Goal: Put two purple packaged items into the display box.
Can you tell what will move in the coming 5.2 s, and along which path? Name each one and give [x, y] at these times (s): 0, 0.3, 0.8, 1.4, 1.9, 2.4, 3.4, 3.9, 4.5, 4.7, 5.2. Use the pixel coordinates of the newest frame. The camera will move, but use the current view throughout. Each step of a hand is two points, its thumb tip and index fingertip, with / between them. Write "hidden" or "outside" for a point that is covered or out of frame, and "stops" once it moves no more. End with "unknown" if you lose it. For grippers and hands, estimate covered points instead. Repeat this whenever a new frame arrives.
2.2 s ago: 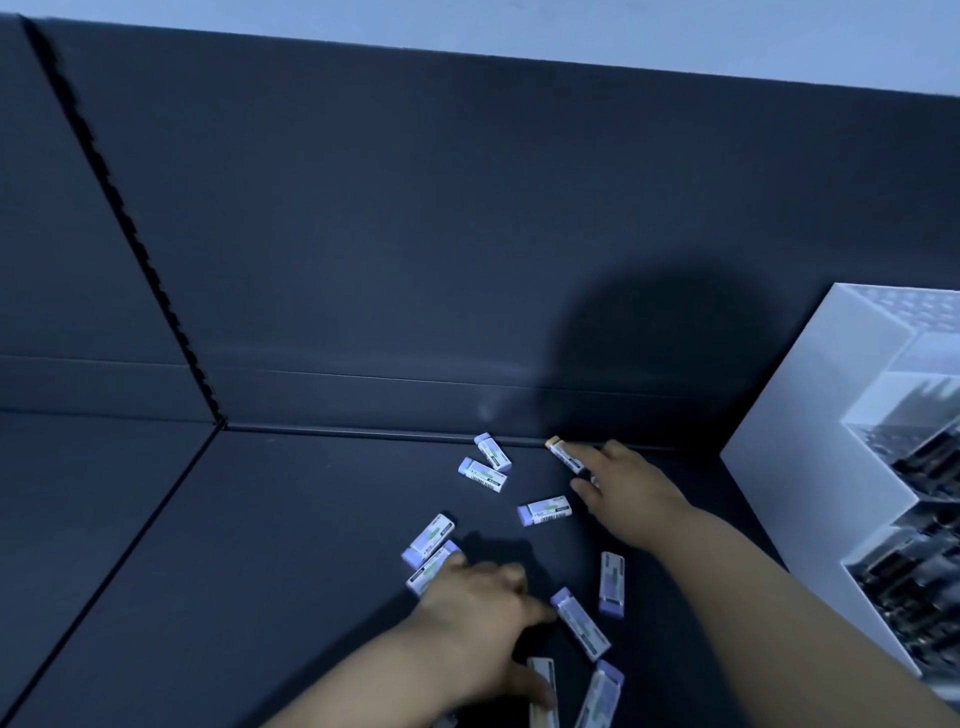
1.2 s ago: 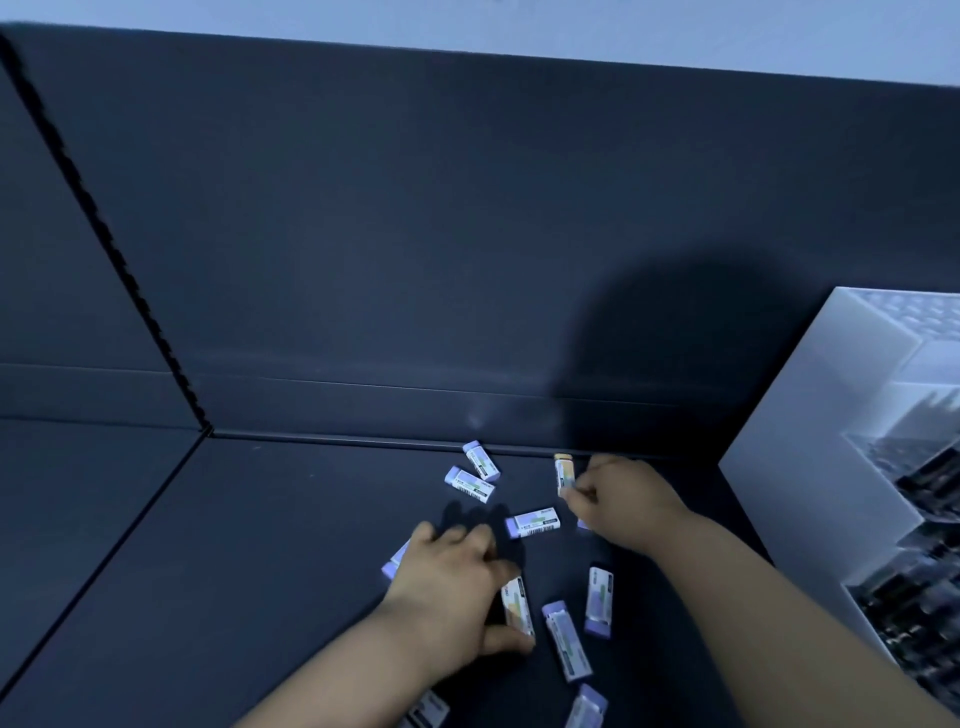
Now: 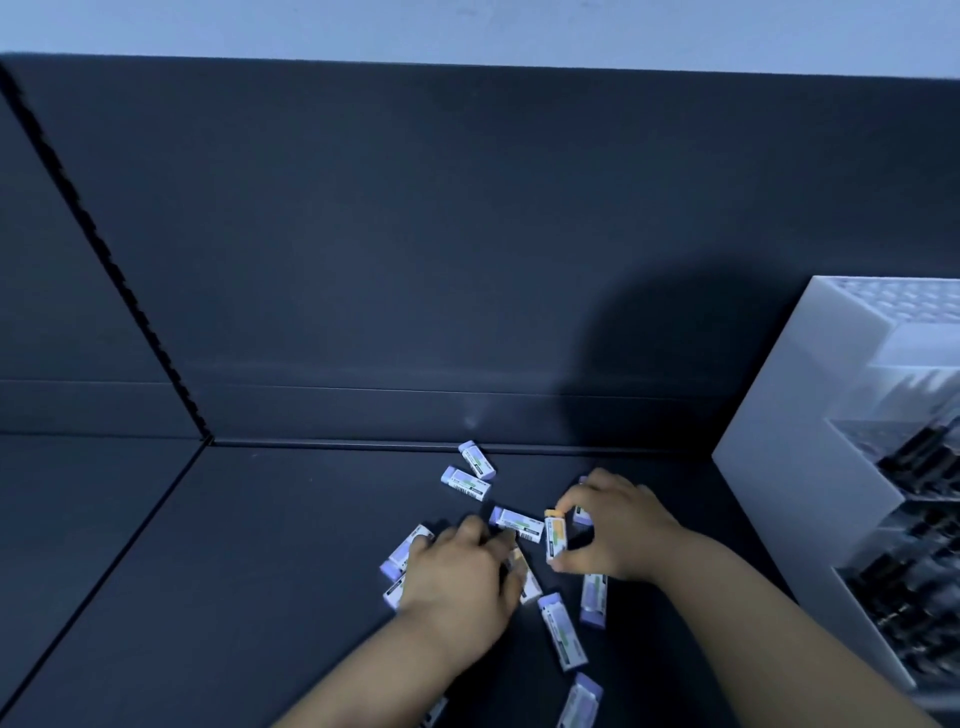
orange-capped packaged eraser: [523, 576] [514, 571] [501, 566] [373, 578] outside outside outside outside outside outside outside
orange-capped packaged eraser: [555, 536] [559, 546] [561, 555] [428, 568] outside outside outside outside outside outside outside
left hand: [528, 559]/[515, 520] [534, 584]/[508, 526] [515, 590]/[494, 514] [408, 659]/[382, 567] outside outside outside outside outside outside outside
right hand: [547, 558]/[550, 507] [554, 570]/[551, 510] [544, 578]/[551, 517] [417, 597]/[404, 514] outside outside outside outside outside outside outside

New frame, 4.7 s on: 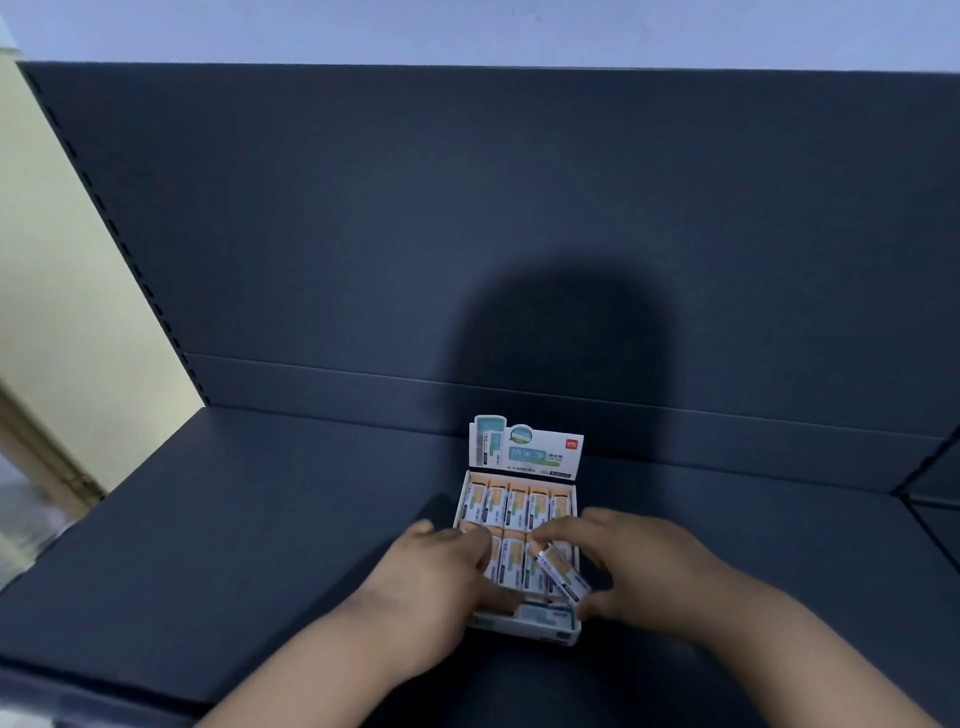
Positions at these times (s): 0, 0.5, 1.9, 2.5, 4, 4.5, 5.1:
orange-capped packaged eraser: [561, 573] [547, 583] [543, 611] stops
left hand: [468, 631]/[511, 621] [411, 636]/[466, 590] [442, 571]/[477, 533] [566, 516]/[571, 442] outside outside outside
right hand: [564, 597]/[517, 516] [561, 596]/[498, 533] [567, 571]/[525, 542] [560, 505]/[596, 435] outside outside outside

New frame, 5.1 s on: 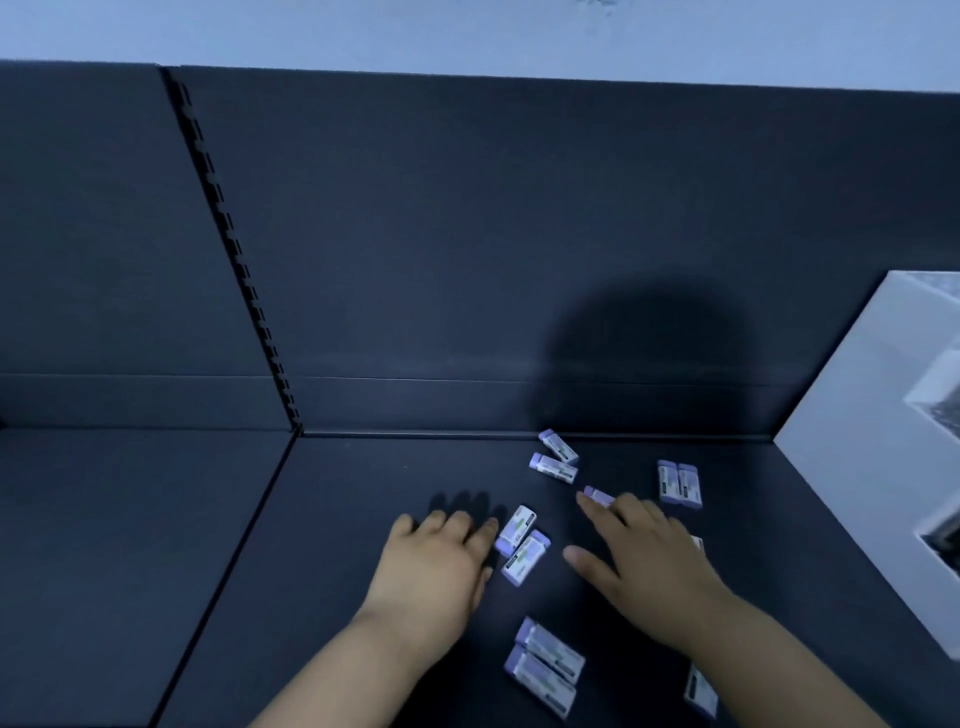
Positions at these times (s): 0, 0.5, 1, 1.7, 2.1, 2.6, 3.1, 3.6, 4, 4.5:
purple-capped packaged eraser: [514, 530] [519, 527] [529, 522] [540, 519] [550, 513] [459, 503] [136, 515] outside outside outside
purple-capped packaged eraser: [600, 498] [606, 503] [590, 508] [573, 520] [580, 515] [490, 503] [183, 507] outside outside outside
left hand: [490, 551]/[498, 494] [503, 539]/[509, 493] [494, 517]/[517, 477] [563, 524]/[525, 486] [568, 529]/[543, 471] [472, 551]/[452, 483] [109, 595]/[102, 517] outside outside outside
right hand: [573, 545]/[576, 478] [614, 513]/[615, 479] [583, 521]/[601, 505] [567, 539]/[568, 478] [570, 538]/[571, 477] [479, 531]/[471, 459] [140, 540]/[166, 461] outside outside outside

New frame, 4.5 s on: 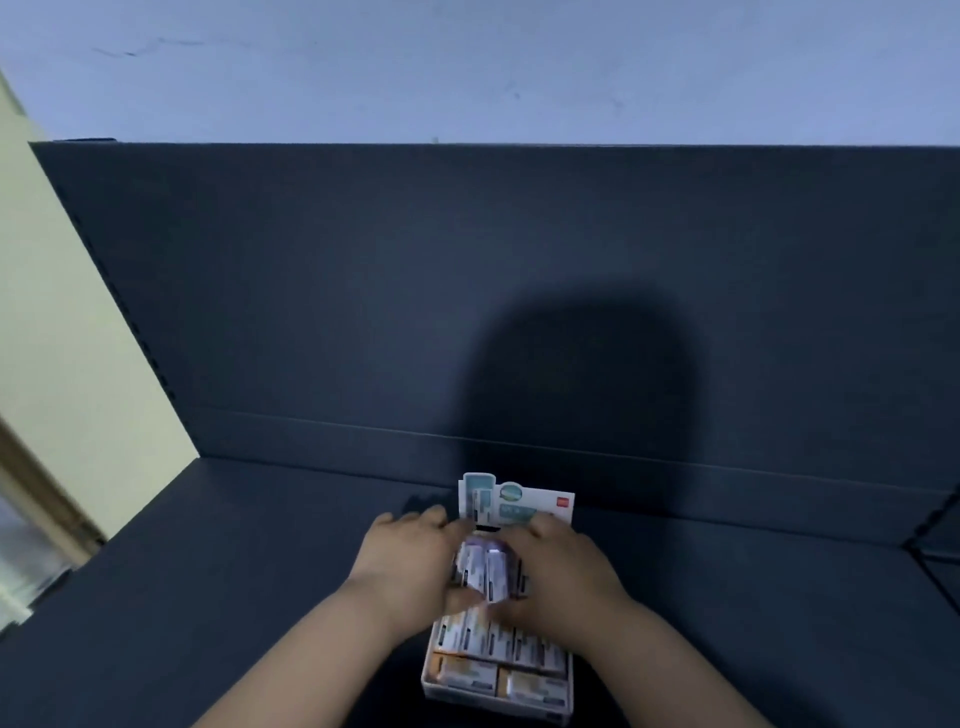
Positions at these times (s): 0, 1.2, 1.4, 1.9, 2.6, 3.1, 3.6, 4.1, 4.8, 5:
left hand: [483, 577]/[480, 502] [616, 563]/[623, 494] [732, 596]/[725, 517] outside outside outside outside outside outside outside
right hand: [482, 601]/[485, 523] [598, 575]/[619, 488] [721, 602]/[735, 497] outside outside outside outside outside outside outside

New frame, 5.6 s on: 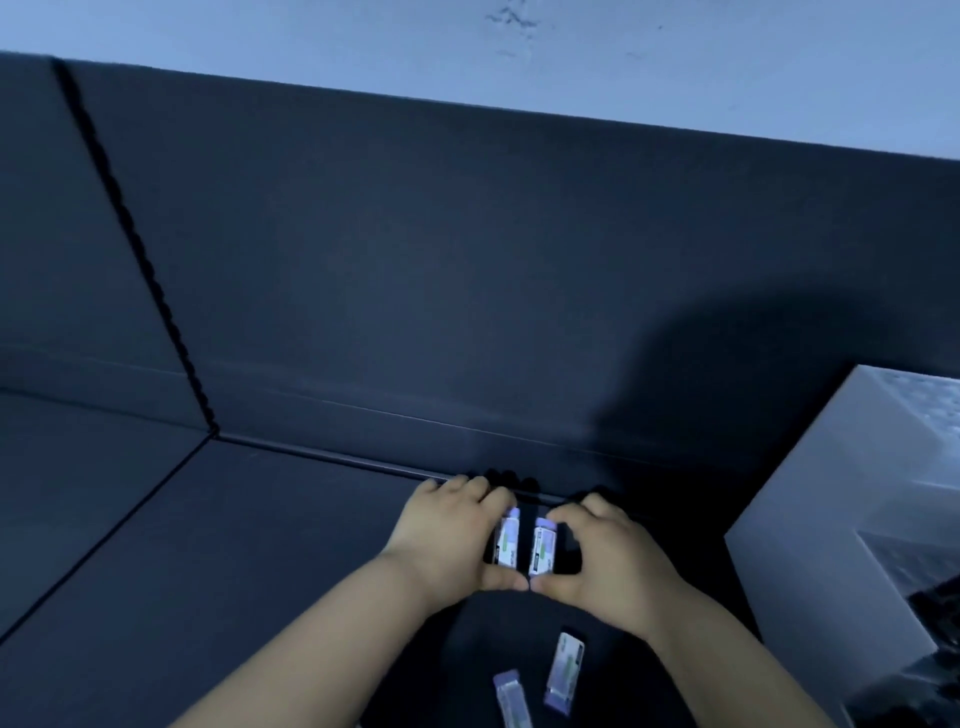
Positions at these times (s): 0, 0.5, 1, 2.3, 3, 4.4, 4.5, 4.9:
purple-capped packaged eraser: [507, 539] [170, 539] outside outside outside outside stops
purple-capped packaged eraser: [543, 546] [213, 545] outside outside outside outside stops
left hand: [533, 573]/[515, 490] [185, 575]/[192, 477] outside outside outside outside outside outside/[22, 414]
right hand: [522, 576]/[534, 508] [170, 585]/[217, 502] outside outside outside outside outside outside/[56, 403]

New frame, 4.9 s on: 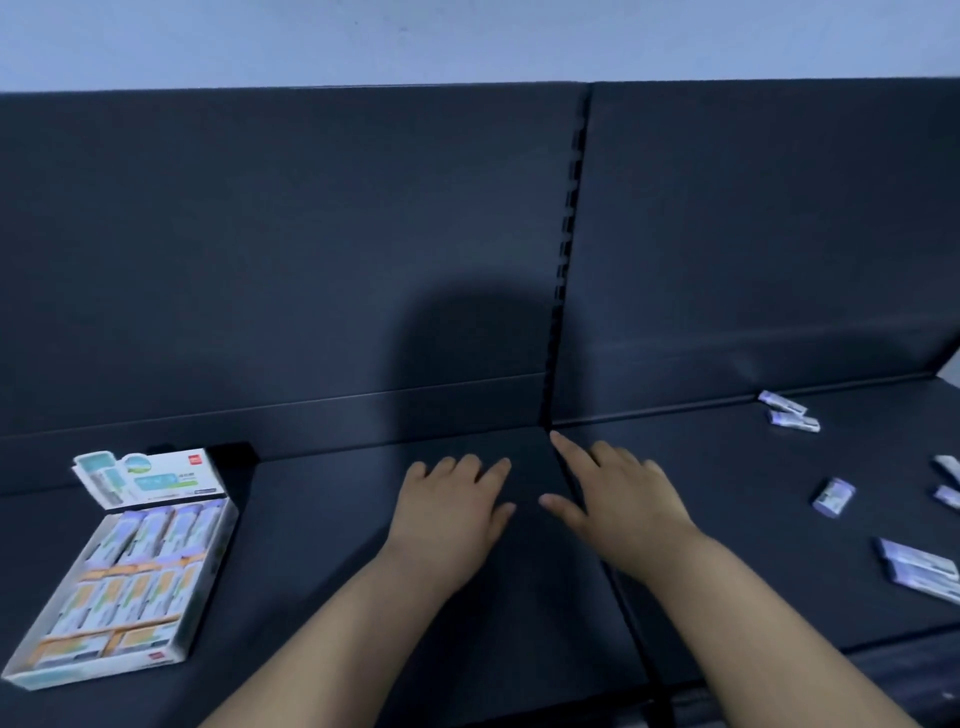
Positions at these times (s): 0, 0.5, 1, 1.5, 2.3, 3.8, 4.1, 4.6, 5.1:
purple-capped packaged eraser: [795, 422] [795, 422] [795, 422] [799, 420] [768, 429] [613, 527] [483, 595] [347, 552] [103, 592]
purple-capped packaged eraser: [782, 404] [782, 404] [782, 404] [782, 404] [798, 421] [658, 508] [535, 571] [368, 525] [171, 559]
left hand: [518, 491]/[512, 435] [744, 453]/[717, 417] [802, 464]/[774, 434] [841, 432]/[794, 404] [824, 436]/[750, 401] [661, 539]/[609, 475] [525, 613]/[476, 530] [370, 562]/[331, 485] [118, 601]/[92, 527]
right hand: [537, 485]/[551, 413] [778, 448]/[766, 393] [827, 440]/[810, 404] [848, 406]/[817, 378] [824, 428]/[766, 392] [674, 533]/[630, 476] [545, 600]/[500, 521] [366, 556]/[339, 481] [148, 597]/[151, 514]

